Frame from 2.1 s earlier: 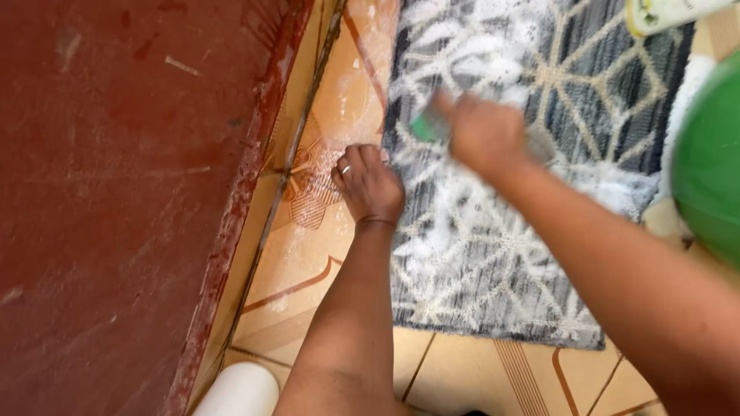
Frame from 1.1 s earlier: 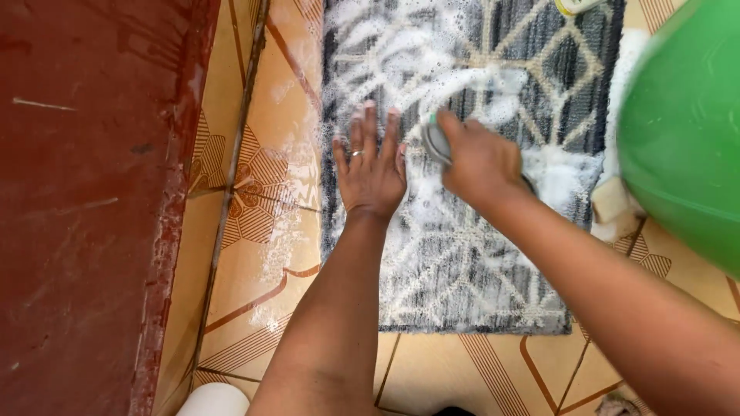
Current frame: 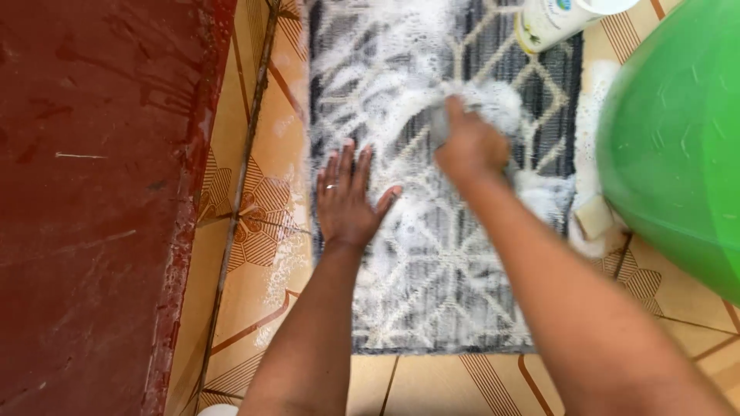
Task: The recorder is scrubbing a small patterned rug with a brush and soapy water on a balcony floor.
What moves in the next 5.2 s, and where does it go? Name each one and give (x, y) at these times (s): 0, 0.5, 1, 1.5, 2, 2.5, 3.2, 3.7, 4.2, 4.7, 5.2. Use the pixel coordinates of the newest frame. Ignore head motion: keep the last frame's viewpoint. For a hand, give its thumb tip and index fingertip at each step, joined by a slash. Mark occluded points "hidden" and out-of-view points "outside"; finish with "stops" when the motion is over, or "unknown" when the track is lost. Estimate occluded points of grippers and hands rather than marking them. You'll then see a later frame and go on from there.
grey scrub brush with green bristles: (462, 148) (476, 151) (509, 176) (549, 169) (499, 183) (495, 158) (489, 105) (489, 105) (487, 74) (484, 21) outside
white plastic tub with printed label: (561, 18) (561, 18) (561, 18) (561, 18) (561, 18) (561, 18) outside outside outside stops
left hand: (398, 186)/(365, 145) (461, 172)/(419, 95) (445, 186)/(419, 87) (441, 183)/(419, 89) (447, 183)/(419, 84) (443, 178)/(414, 78) (422, 74)/(406, 41) (423, 42)/(392, 7) (425, 38)/outside (423, 41)/(407, 1) (435, 52)/(415, 12)
right hand: (446, 151)/(451, 103) (464, 153)/(473, 108) (490, 186)/(482, 136) (524, 173)/(540, 148) (479, 189)/(492, 147) (470, 174)/(461, 123) (496, 14)/outside outside (452, 81)/(503, 1) (468, 51)/outside outside

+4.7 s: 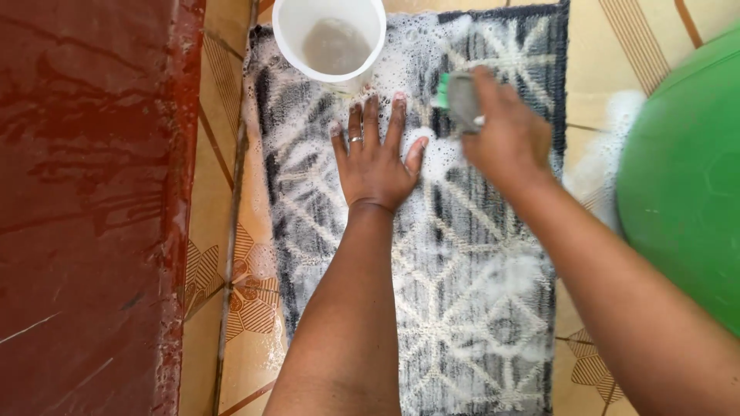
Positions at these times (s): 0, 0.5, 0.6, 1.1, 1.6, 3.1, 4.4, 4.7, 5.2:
grey scrub brush with green bristles: (486, 118) (544, 78) (518, 50) (453, 88) (522, 58) (566, 80) (474, 145) (515, 59) (436, 106)
left hand: (422, 138)/(400, 96) (435, 150)/(409, 104) (437, 154)/(411, 111) (435, 155)/(408, 111) (431, 158)/(408, 113) (432, 160)/(409, 116) (429, 160)/(404, 118) (431, 160)/(399, 115) (429, 161)/(384, 112)
right hand: (471, 138)/(479, 67) (522, 77)/(558, 18) (491, 56)/(516, 11) (440, 83)/(444, 28) (490, 70)/(505, 5) (548, 84)/(572, 37) (454, 153)/(461, 86) (494, 75)/(532, 18) (427, 109)/(400, 47)

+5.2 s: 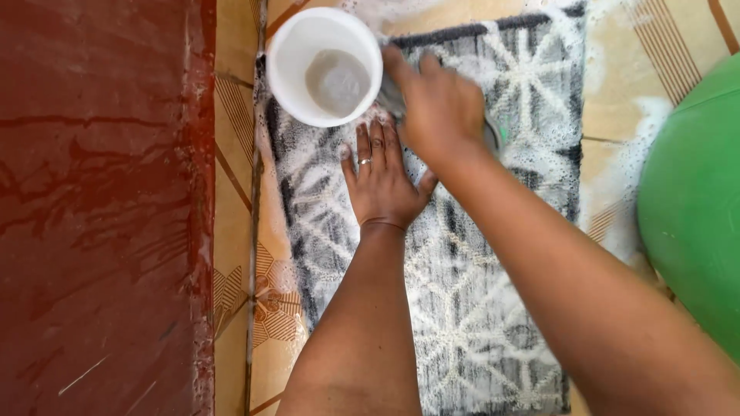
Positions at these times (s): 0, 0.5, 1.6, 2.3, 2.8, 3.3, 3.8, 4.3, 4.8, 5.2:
grey scrub brush with green bristles: (439, 110) (500, 147) (507, 180) (495, 80) (446, 95) (462, 113) (523, 58) (556, 153) (560, 102) (554, 101)
left hand: (437, 166)/(386, 118) (436, 157)/(381, 114) (437, 144)/(409, 104) (438, 150)/(406, 109) (430, 142)/(398, 104) (438, 143)/(384, 105) (443, 138)/(381, 99) (430, 137)/(386, 98) (549, 187)/(525, 74) (549, 173)/(521, 66)
right hand: (431, 110)/(398, 48) (484, 157)/(463, 99) (496, 182)/(495, 114) (488, 93)/(499, 55) (437, 96)/(419, 41) (451, 107)/(427, 47) (499, 65)/(500, 40) (541, 148)/(568, 85) (552, 104)/(578, 37) (548, 99)/(581, 23)

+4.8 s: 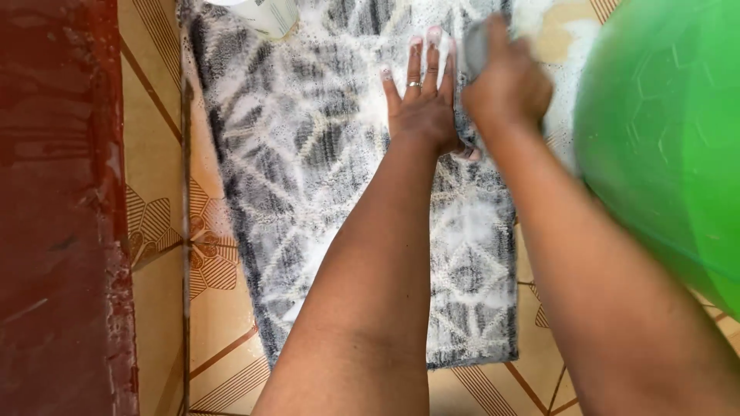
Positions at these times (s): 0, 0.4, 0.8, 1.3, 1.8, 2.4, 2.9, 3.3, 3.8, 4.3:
grey scrub brush with green bristles: (486, 81) (481, 81) (510, 20) (491, 58) (483, 42) (488, 3) outside outside outside outside
left hand: (475, 161)/(454, 51) (475, 146)/(451, 44) (467, 92)/outside (452, 65)/outside (449, 49)/outside (448, 65)/outside (417, 41)/outside (412, 42)/outside (403, 38)/outside (407, 45)/(348, 6)
right hand: (479, 84)/(498, 18) (476, 79)/(502, 7) (498, 7)/outside (486, 33)/outside (462, 38)/outside outside outside outside outside outside

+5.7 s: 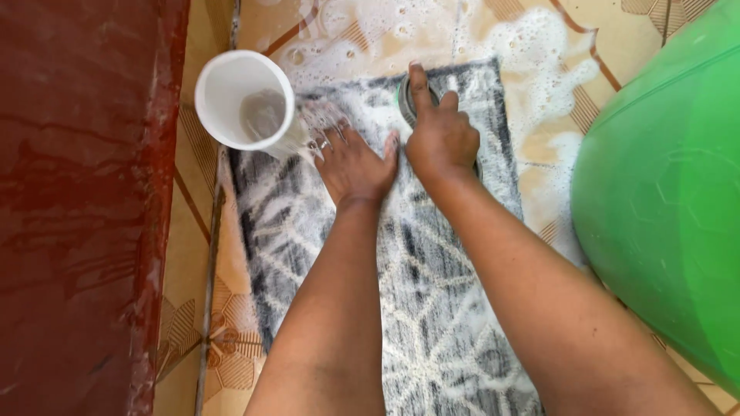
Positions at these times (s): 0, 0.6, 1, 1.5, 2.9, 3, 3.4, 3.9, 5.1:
grey scrub brush with green bristles: (434, 121) (377, 90) (396, 94) (396, 115) (503, 106) (496, 109) (507, 246) (518, 224) (520, 242)
left hand: (396, 136)/(344, 127) (394, 147)/(342, 114) (391, 139)/(340, 122) (393, 147)/(339, 124) (388, 131)/(337, 106) (392, 136)/(339, 107) (490, 246)/(454, 181) (493, 233)/(477, 164) (465, 291)/(414, 212)
right hand: (413, 138)/(414, 66) (377, 94)/(369, 28) (390, 98)/(388, 34) (399, 116)/(379, 53) (485, 119)/(493, 47) (482, 127)/(501, 58) (490, 240)/(527, 171) (507, 209)/(529, 145) (507, 245)/(478, 178)

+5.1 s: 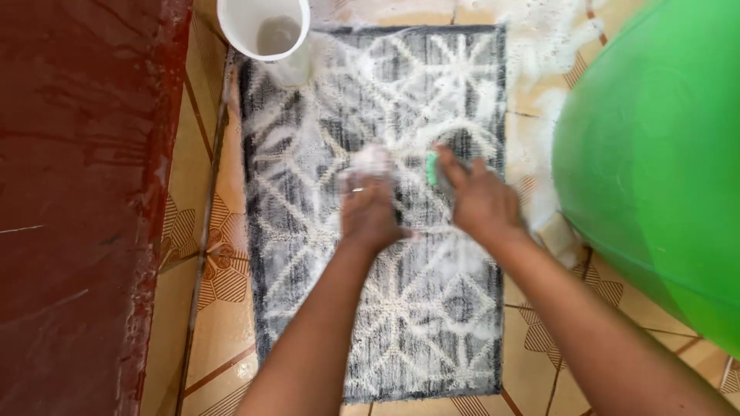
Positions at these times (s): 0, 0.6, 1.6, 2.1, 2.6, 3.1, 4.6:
grey scrub brush with green bristles: (472, 194) (412, 122) (446, 215) (496, 212) (484, 192) (472, 214) (463, 265)
left hand: (419, 237)/(385, 162) (394, 241)/(342, 160) (383, 247)/(353, 174) (368, 224)/(377, 178) (446, 224)/(459, 176) (438, 225)/(446, 176) (438, 247)/(443, 210)
right hand: (460, 197)/(444, 133) (386, 127)/(403, 78) (439, 221)/(426, 180) (476, 223)/(489, 186) (473, 183)/(502, 153) (466, 217)/(483, 176) (454, 250)/(486, 212)

